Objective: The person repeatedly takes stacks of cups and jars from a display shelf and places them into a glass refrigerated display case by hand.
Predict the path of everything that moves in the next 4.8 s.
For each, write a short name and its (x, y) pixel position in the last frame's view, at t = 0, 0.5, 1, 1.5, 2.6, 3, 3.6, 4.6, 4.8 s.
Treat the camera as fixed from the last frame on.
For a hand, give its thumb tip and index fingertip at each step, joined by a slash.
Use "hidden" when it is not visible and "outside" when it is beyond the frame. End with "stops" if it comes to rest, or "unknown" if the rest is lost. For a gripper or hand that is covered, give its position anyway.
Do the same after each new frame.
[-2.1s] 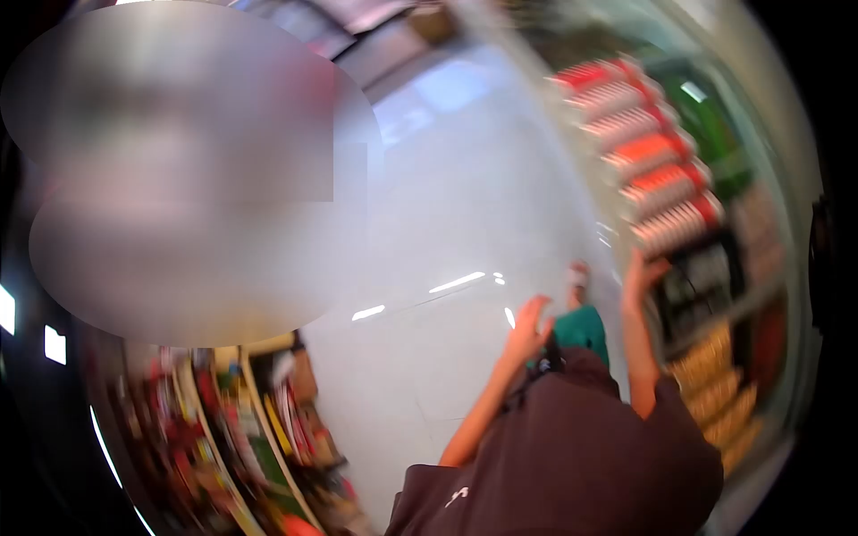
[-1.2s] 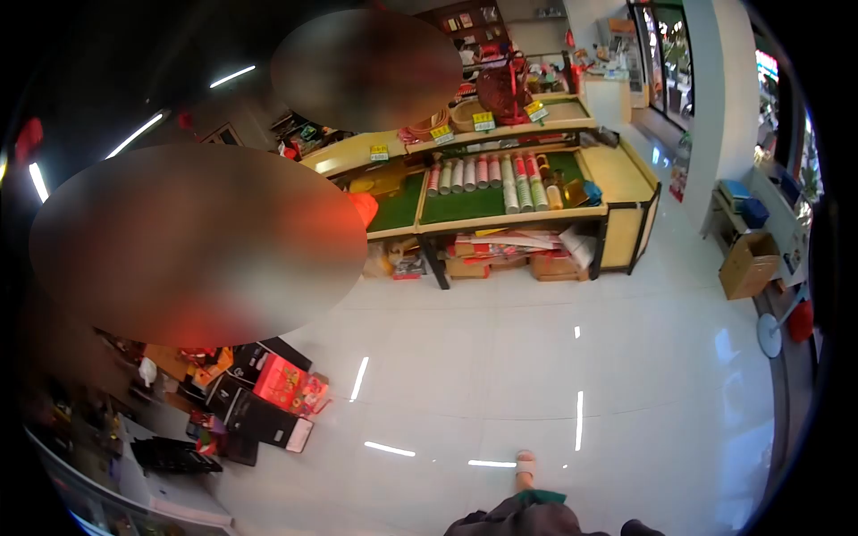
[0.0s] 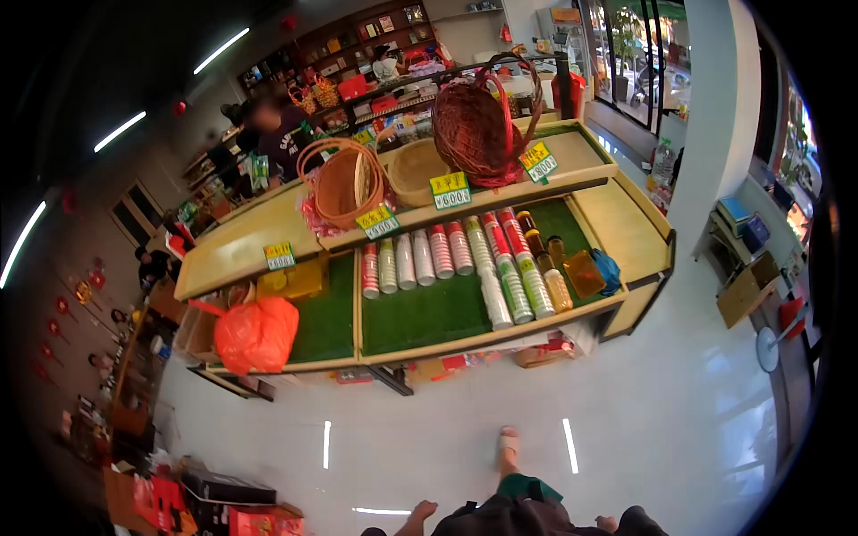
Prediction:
white paper cup stack: (495, 300) (495, 300) (484, 296) (468, 302) outside outside hidden hidden hidden
left hand: (441, 503)/(436, 507) (469, 342)/(471, 344) (486, 323)/(489, 336) (457, 314)/(459, 325) outside outside unknown
right hand: (596, 515)/(596, 520) (492, 326)/(505, 316) (480, 322)/(500, 312) (471, 317)/(487, 322) outside outside unknown

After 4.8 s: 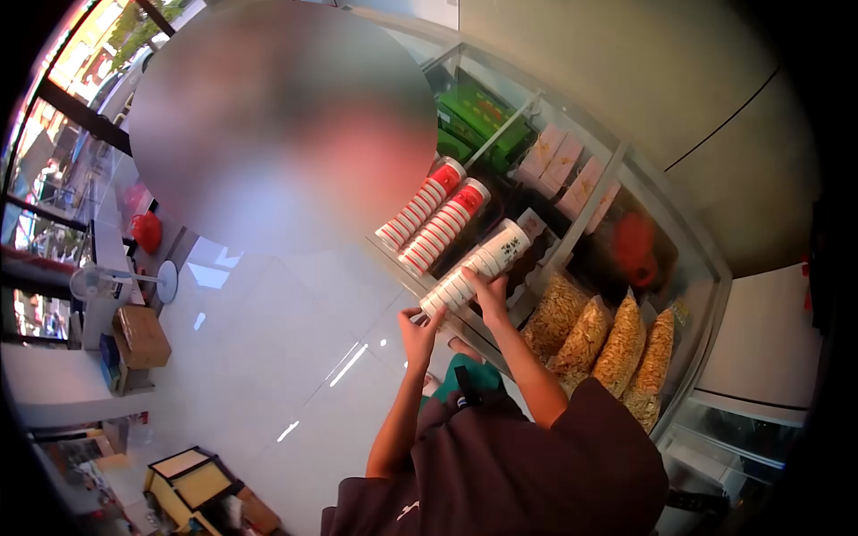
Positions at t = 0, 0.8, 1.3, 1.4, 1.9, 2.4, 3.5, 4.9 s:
left hand: (443, 312)/(418, 310) (375, 377)/(375, 375) (454, 535)/(456, 530) (482, 531)/(484, 526) (464, 532)/(471, 526) outside outside outside
right hand: (469, 274)/(483, 263) (390, 379)/(399, 368) (383, 474)/(377, 463) (387, 466)/(384, 455) (350, 487)/(351, 479) outside outside outside

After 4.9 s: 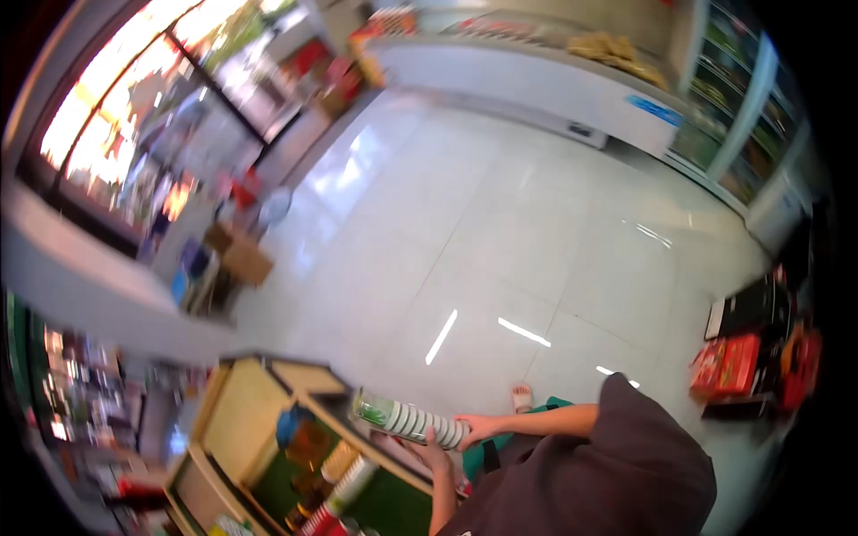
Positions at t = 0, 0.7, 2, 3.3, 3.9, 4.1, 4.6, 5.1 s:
green and white paper cup stack: (409, 421) (572, 252) (558, 54) (552, 32) (556, 35) (556, 35) hidden hidden
left hand: (432, 428)/(408, 422) (576, 269)/(565, 260) (564, 60)/(554, 62) (553, 35)/(541, 29) (583, 105)/(577, 113) (615, 135)/(614, 146) (658, 165)/(658, 164) (647, 262)/(646, 270)
right hand: (461, 450)/(451, 426) (587, 256)/(566, 258) (561, 61)/(561, 71) (552, 33)/(556, 41) (560, 64)/(557, 67) (576, 95)/(569, 99) (559, 138)/(555, 137) (561, 255)/(556, 260)

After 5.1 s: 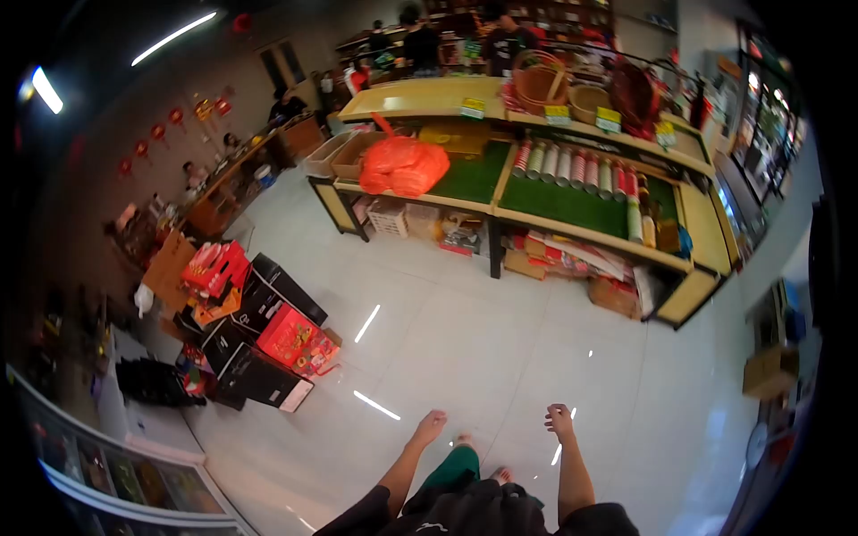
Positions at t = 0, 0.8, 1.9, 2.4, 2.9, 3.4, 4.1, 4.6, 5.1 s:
red and white paper cup stack: (521, 157) (521, 157) (521, 157) (516, 156) (517, 163) (505, 170) (409, 238) (361, 402) (370, 514)
left hand: (445, 421)/(444, 417) (425, 370)/(414, 376) (510, 197)/(509, 200) (517, 189)/(514, 195) (512, 194)/(510, 201) (493, 203)/(498, 207) (449, 243)/(424, 264) (405, 379)/(396, 419) (391, 477)/(401, 501)
right hand: (550, 412)/(552, 411) (556, 366)/(556, 373) (539, 218)/(540, 216) (511, 171)/(529, 165) (510, 180)/(529, 173) (510, 185)/(507, 191) (462, 258)/(431, 253) (400, 375)/(375, 398) (376, 496)/(353, 507)

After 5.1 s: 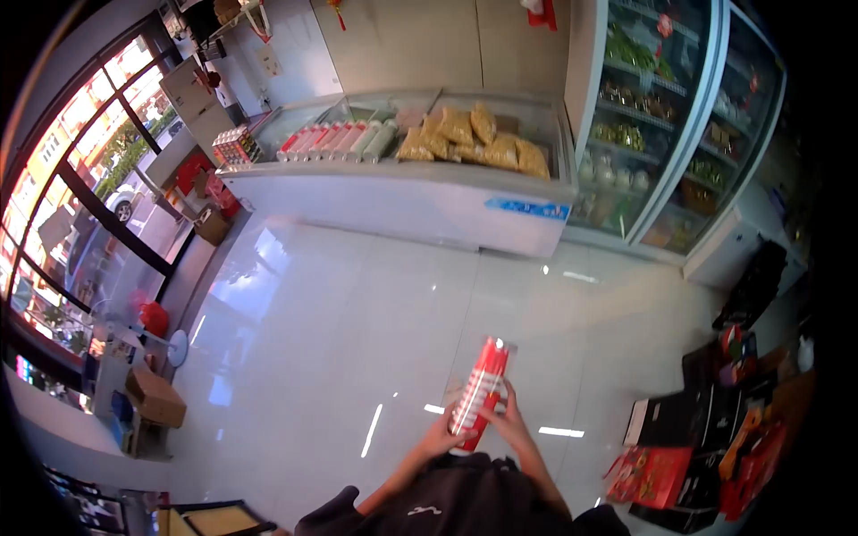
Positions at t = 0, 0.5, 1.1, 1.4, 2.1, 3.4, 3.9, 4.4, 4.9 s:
red and white paper cup stack: (480, 393) (496, 211) (389, 120) (360, 108) (303, 86) hidden hidden hidden hidden
left hand: (475, 435)/(463, 406) (487, 254)/(473, 230) (403, 151)/(382, 148) (370, 136)/(354, 131) (316, 106)/(306, 104) (252, 195)/(249, 199) (369, 302)/(374, 303) (386, 288)/(387, 281) (365, 486)/(372, 485)
right hand: (483, 411)/(508, 382) (493, 237)/(511, 229) (396, 140)/(404, 132) (370, 121)/(381, 119) (324, 95)/(334, 96) (289, 121)/(292, 119) (251, 272)/(252, 284) (274, 311)/(276, 304) (276, 491)/(278, 495)

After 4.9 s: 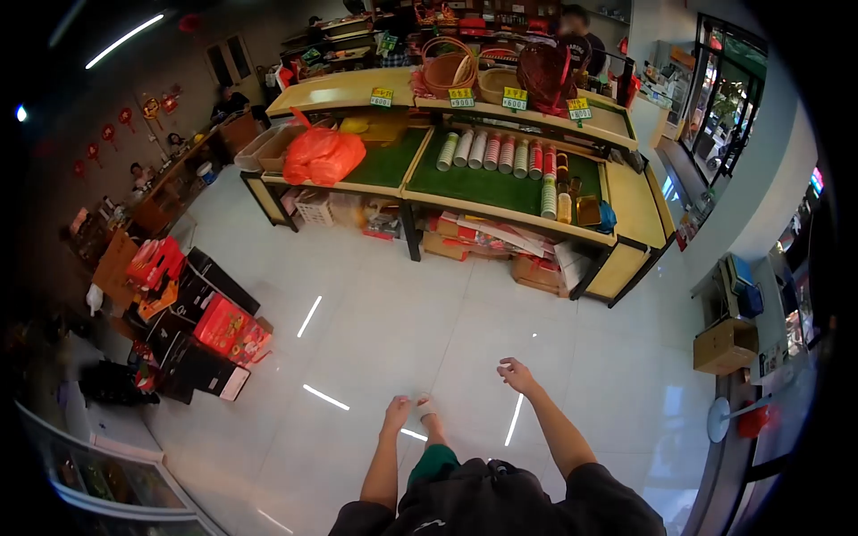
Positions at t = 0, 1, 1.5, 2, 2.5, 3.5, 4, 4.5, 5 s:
lime green paper cup stack: (446, 151) (446, 151) (446, 151) (437, 152) (446, 162) (328, 391) (325, 526) outside hidden
left hand: (409, 402)/(407, 402) (384, 258)/(382, 265) (430, 168)/(430, 174) (435, 159)/(437, 171) (445, 178)/(451, 184) (338, 400)/(344, 410) (327, 516)/(342, 533) outside unknown
right hand: (500, 370)/(503, 363) (450, 244)/(452, 248) (441, 171)/(451, 175) (435, 167)/(444, 176) (423, 177)/(434, 193) (345, 369)/(337, 390) (342, 493)/(333, 512) outside outside

